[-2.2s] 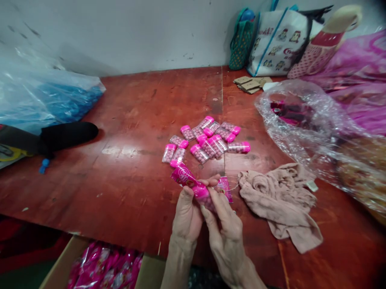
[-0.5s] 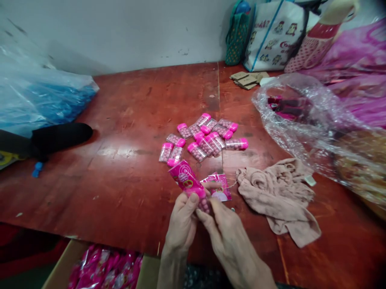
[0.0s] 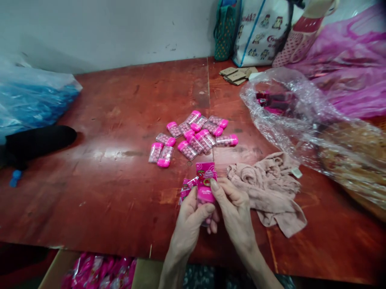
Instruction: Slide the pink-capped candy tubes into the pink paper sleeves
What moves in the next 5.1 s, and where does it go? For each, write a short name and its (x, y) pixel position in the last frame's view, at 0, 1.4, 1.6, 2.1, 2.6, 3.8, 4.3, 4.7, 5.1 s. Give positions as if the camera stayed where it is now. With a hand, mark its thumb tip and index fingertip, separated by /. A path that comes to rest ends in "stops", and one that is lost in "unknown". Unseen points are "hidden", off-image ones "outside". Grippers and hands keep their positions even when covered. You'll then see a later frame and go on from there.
pink-capped candy tube: (206, 204) (192, 195) (194, 197) (194, 196) (197, 196) (203, 186) (204, 186) (205, 185) (207, 185)
pink printed sleeve: (206, 177) (181, 169) (182, 170) (178, 171) (179, 173) (191, 178) (191, 178) (193, 178) (195, 179)
left hand: (214, 202)/(212, 195) (185, 185)/(189, 184) (185, 188)/(188, 184) (185, 184)/(191, 187) (184, 184)/(195, 184) (196, 188)/(206, 189) (196, 189)/(203, 189) (199, 190)/(205, 188) (204, 191)/(207, 189)
right hand: (214, 184)/(210, 202) (200, 199)/(203, 185) (192, 205)/(189, 197) (196, 204)/(190, 193) (200, 206)/(192, 195) (210, 196)/(205, 183) (212, 193)/(207, 182) stops

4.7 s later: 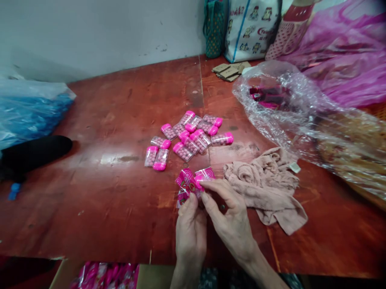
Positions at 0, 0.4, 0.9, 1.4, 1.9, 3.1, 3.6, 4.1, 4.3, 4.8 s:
pink-capped candy tube: (200, 187) (202, 187) (202, 184) (202, 184) (202, 184) (202, 184) (202, 184) (202, 184) (202, 184) (208, 186)
pink printed sleeve: (187, 181) (190, 182) (195, 191) (195, 201) (196, 202) (182, 209) (183, 211) (185, 210) (179, 206) (167, 206)
left hand: (194, 193)/(200, 191) (199, 194)/(202, 192) (167, 186)/(181, 179) (185, 202)/(179, 185) (180, 197)/(179, 188) (181, 206)/(179, 199) (182, 207)/(178, 201) (185, 205)/(182, 199) (177, 203)/(176, 200) (168, 201)/(167, 204)
right hand: (206, 194)/(199, 185) (206, 194)/(199, 185) (211, 192)/(206, 194) (207, 199)/(203, 200) (207, 195)/(194, 192) (198, 204)/(197, 198) (189, 207)/(196, 206) (194, 207)/(187, 204) (202, 199)/(200, 177) (210, 191)/(211, 190)

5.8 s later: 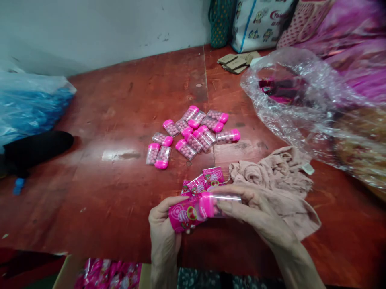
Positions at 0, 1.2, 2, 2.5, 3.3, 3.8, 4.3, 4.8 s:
pink-capped candy tube: (220, 204) (216, 204) (211, 228) (199, 212) (201, 207) (205, 203) (201, 203) (205, 208)
pink printed sleeve: (188, 214) (182, 212) (173, 217) (172, 193) (189, 181) (218, 175) (218, 180) (216, 187)
left hand: (189, 209)/(186, 200) (173, 204)/(188, 189) (146, 209)/(167, 202) (186, 199)/(192, 197) (195, 197)/(207, 196) (215, 210)/(215, 203) (210, 209)/(196, 184) (214, 211)/(198, 182)
right hand: (219, 204)/(210, 195) (214, 204)/(207, 194) (202, 232)/(190, 203) (194, 219)/(191, 215) (198, 208)/(192, 201) (212, 191)/(208, 194) (203, 196)/(202, 200) (202, 198)/(203, 207)

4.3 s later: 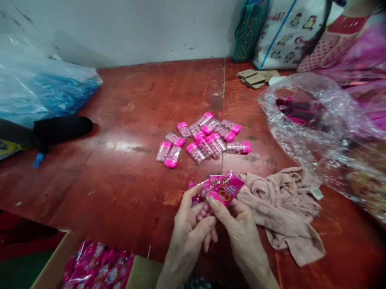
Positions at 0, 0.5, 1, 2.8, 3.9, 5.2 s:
pink printed sleeve: (227, 188) (223, 194) (218, 191) hidden hidden hidden
pink printed sleeve: hidden hidden hidden (193, 211) (202, 199) (201, 203)
left hand: (215, 214)/(204, 188) (220, 216)/(205, 187) (213, 204)/(204, 182) (138, 238)/(135, 228) (204, 197)/(210, 196) (197, 202)/(196, 203)
right hand: (211, 200)/(208, 203) (209, 202)/(208, 211) (212, 202)/(206, 207) (241, 189)/(242, 186) (209, 212)/(212, 197) (212, 208)/(208, 224)

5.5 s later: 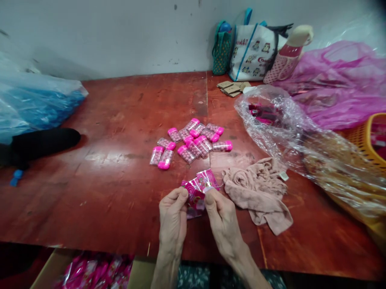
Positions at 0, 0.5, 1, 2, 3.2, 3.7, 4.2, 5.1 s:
pink printed sleeve: (195, 197) (195, 199) (194, 196) (187, 191) (170, 153) (165, 174) (180, 188) (184, 186)
pink-capped candy tube: (206, 143) (206, 143) (206, 143) (206, 143) hidden (216, 158) stops
pink-capped candy tube: (201, 146) (201, 146) (201, 146) (201, 146) hidden (205, 159) (207, 162) (207, 162)
left hand: (190, 190)/(189, 193) (189, 192)/(188, 197) (190, 192)/(184, 190) (181, 202)/(181, 198) (170, 155)/(170, 155) (159, 172)/(159, 172) (178, 188)/(180, 185) (179, 181)/(178, 179)
right hand: (202, 196)/(201, 208) (203, 192)/(207, 200) (199, 193)/(202, 206) (193, 193)/(191, 203) (186, 141)/(188, 137) (197, 174)/(190, 172) (186, 181)/(187, 184) (187, 197)/(189, 190)

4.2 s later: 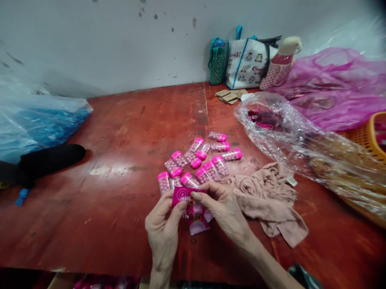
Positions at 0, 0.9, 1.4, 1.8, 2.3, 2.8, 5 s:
pink printed sleeve: (187, 200) (192, 196) (191, 199) (185, 196) (175, 199) (177, 197) hidden
pink-capped candy tube: (204, 177) (204, 177) (204, 177) (204, 177) (204, 177) (204, 194) (203, 199)
left hand: (185, 201)/(187, 197) (185, 193)/(185, 191) (187, 194)/(187, 193) (179, 193)/(177, 191) (169, 195)/(167, 194) (172, 195)/(170, 193) unknown
right hand: (193, 193)/(194, 196) (195, 210)/(196, 202) (204, 207)/(204, 218) (251, 195)/(248, 199) (206, 182)/(207, 181) (205, 198)/(210, 194) (204, 211)/(205, 192)

